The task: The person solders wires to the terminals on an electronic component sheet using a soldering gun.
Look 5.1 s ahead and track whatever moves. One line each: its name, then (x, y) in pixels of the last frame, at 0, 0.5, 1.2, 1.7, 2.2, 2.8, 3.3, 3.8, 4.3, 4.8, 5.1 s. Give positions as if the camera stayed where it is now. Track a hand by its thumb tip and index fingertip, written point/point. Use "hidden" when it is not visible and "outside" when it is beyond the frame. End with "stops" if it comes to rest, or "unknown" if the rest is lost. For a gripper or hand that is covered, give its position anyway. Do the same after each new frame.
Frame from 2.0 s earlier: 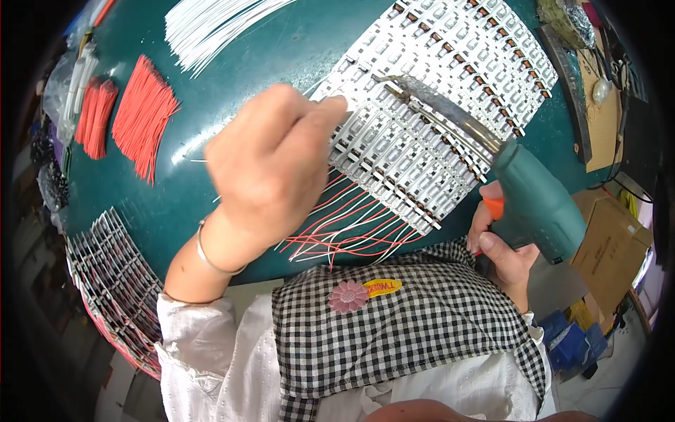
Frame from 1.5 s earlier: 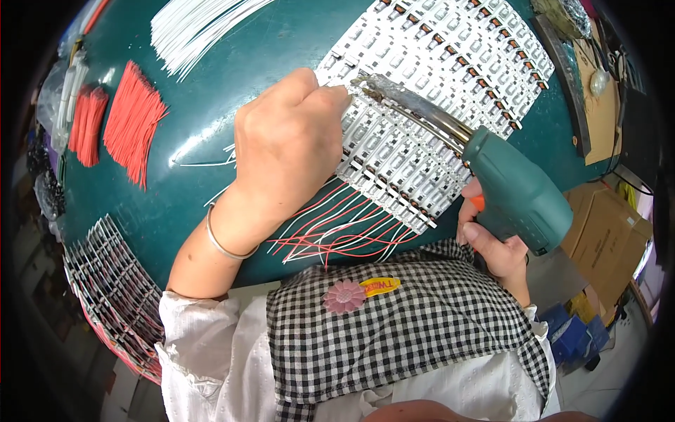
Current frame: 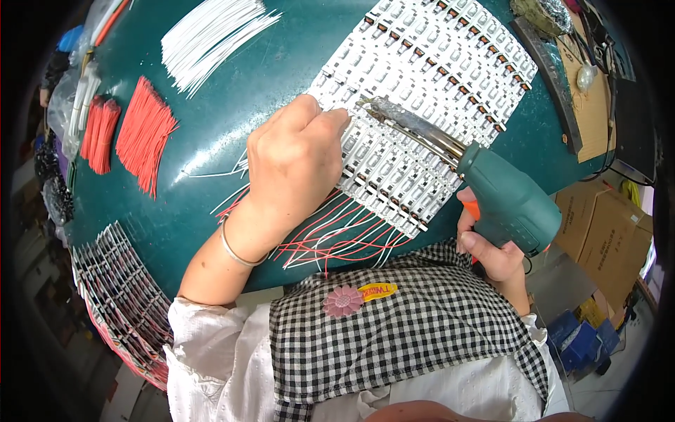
green soldering gun: (498, 190) (495, 191) (512, 186) (515, 199) (497, 197) (510, 196) (597, 179) (621, 155) (526, 214) (517, 210) (516, 211)
left hand: (335, 121)/(343, 115) (341, 122)/(348, 118) (340, 121)/(344, 116) (331, 132)/(344, 124) (343, 135)/(353, 127) (339, 138)/(350, 134) (341, 133)/(347, 132) (251, 190)/(254, 184) (349, 148)/(362, 140) (346, 149)/(360, 139) (354, 142)/(362, 136)
right hand: (462, 236)/(462, 200) (459, 235)/(459, 213) (469, 233)/(474, 183) (475, 246)/(476, 195) (464, 241)/(462, 214) (466, 242)/(467, 202) (558, 210)/(568, 160) (582, 171)/(587, 129) (488, 259)/(486, 204) (474, 254)/(472, 212) (473, 251)/(472, 220)

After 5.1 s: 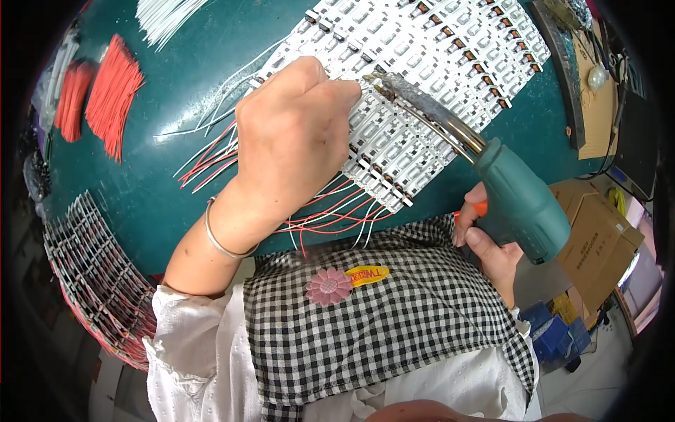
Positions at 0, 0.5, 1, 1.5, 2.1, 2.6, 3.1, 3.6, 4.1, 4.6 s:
green soldering gun: (513, 192) (528, 184) (531, 202) (511, 201) (534, 205) (516, 214) (509, 215) (525, 212) (538, 218) (519, 219)
left hand: (340, 95)/(350, 89) (344, 92)/(353, 86) (347, 95)/(360, 91) (350, 101)/(363, 93) (344, 108)/(358, 104) (351, 121)/(374, 112) (359, 109)/(376, 104) (358, 108)/(373, 102) (366, 106)/(381, 104) (362, 134)/(378, 127)
right hand: (464, 229)/(464, 195) (477, 228)/(482, 179) (484, 240)/(486, 188) (464, 235)/(471, 205) (481, 242)/(487, 184) (470, 247)/(474, 206) (464, 239)/(473, 214) (470, 245)/(476, 202) (487, 252)/(494, 199) (473, 250)/(480, 211)

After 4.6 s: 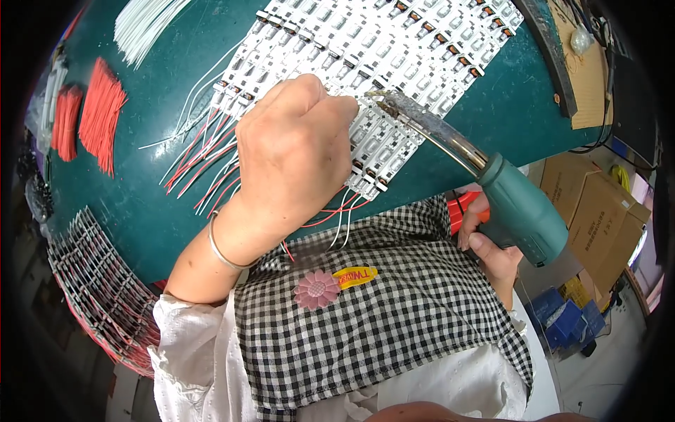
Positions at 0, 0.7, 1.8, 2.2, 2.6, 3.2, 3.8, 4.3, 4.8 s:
green soldering gun: (514, 200) (545, 196) (543, 91) (518, 86) (469, 100) (566, 153) (507, 126) (540, 186) (506, 216)
white electronic component sheet: (364, 70) (364, 70) (364, 70) (358, 51) (339, 52) (358, 66) stops
small bunch of white wires: hidden hidden hidden hidden outside outside (387, 131) (329, 148) (353, 115)
left hand: (331, 125)/(345, 116) (339, 107)/(351, 102) (305, 206)/(305, 200) (211, 127)/(208, 120) outside outside (381, 135)/(384, 136) (322, 147)/(332, 140) (333, 118)/(347, 109)
right hand: (466, 238)/(471, 195) (493, 232)/(498, 175) (495, 132)/(492, 71) (446, 138)/(472, 69) (395, 163)/(420, 87) (467, 175)/(514, 105) (426, 201)/(451, 98) (481, 231)/(498, 158) (452, 252)/(466, 204)

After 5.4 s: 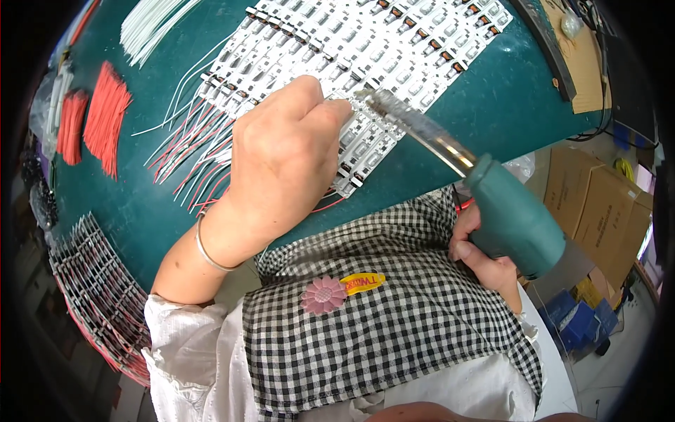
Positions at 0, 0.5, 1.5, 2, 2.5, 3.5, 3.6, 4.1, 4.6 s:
green soldering gun: (504, 206) (526, 207) (494, 217) (514, 218) (526, 225) (510, 226) (524, 224) (529, 232) (510, 234)
small bunch of white wires: (351, 108) (343, 111) (360, 117) (359, 116) (357, 131) (373, 125) (372, 126) (377, 141) (381, 137)
left hand: (330, 116)/(344, 105) (318, 130)/(334, 115) (340, 126)/(354, 116) (334, 133)/(347, 123) (326, 139)/(349, 129) (345, 145)/(359, 136) (344, 147)/(356, 138) (346, 139)/(368, 136) (356, 144)/(375, 137)
right hand: (451, 244)/(455, 231) (471, 254)/(477, 196) (453, 248)/(457, 236) (459, 255)/(472, 206) (476, 261)/(487, 210) (454, 258)/(459, 235) (465, 262)/(469, 224) (482, 266)/(492, 218) (464, 267)/(471, 235)

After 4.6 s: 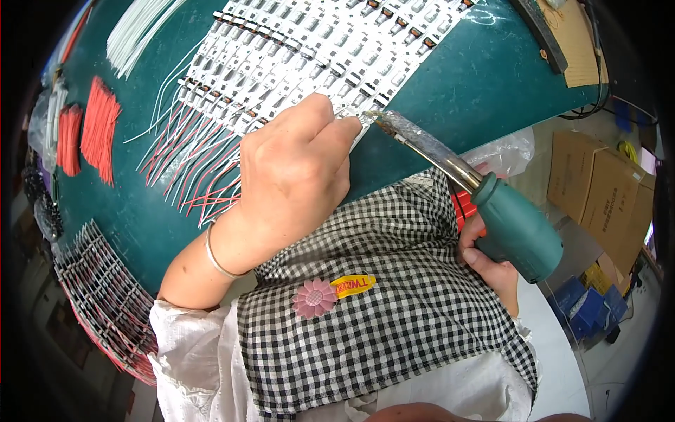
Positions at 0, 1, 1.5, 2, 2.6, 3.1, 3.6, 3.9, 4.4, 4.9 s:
green soldering gun: (508, 219) (551, 154) (564, 113) (575, 105) hidden hidden (470, 19) (492, 29) (460, 9) (452, 67)
small bunch of red wires: hidden hidden hidden (113, 128) (110, 124) (87, 109) (323, 88) (333, 86) (342, 117) (221, 46)
left hand: (336, 132)/(353, 123) (251, 170)/(259, 160) (163, 14)/(164, 5) (122, 128)/(111, 126) (115, 127)/(112, 128) (88, 119)/(93, 110) (322, 86)/(346, 104) (328, 88)/(347, 108) (340, 129)/(334, 137) (214, 59)/(213, 48)
right hand: (461, 256)/(468, 222) (492, 205)/(501, 125) (492, 148)/(509, 80) (505, 138)/(520, 70) (594, 93)/(594, 44) unknown

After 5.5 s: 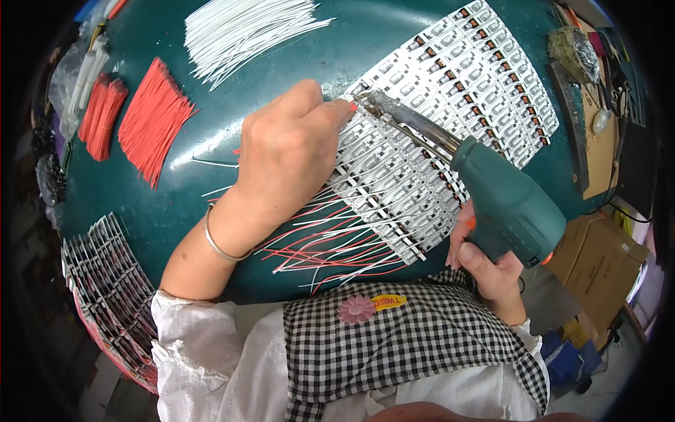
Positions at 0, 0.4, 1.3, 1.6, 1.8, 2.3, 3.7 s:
green soldering gun: (499, 193) (497, 197) (526, 207) (513, 215) (506, 213) (490, 218) (495, 225)
small bunch of red wires: (351, 108) (350, 109) (348, 113) (363, 119) (362, 119) (363, 119) (374, 128)
left hand: (338, 111)/(347, 104) (339, 111)/(344, 105) (338, 111)/(343, 107) (346, 122)/(356, 117) (346, 122)/(359, 117) (346, 121)/(359, 115) (357, 133)/(369, 128)
right hand: (455, 253)/(463, 205) (451, 251)/(466, 194) (477, 263)/(482, 201) (466, 267)/(474, 210) (460, 264)/(468, 212) (442, 265)/(455, 226) (450, 267)/(460, 236)

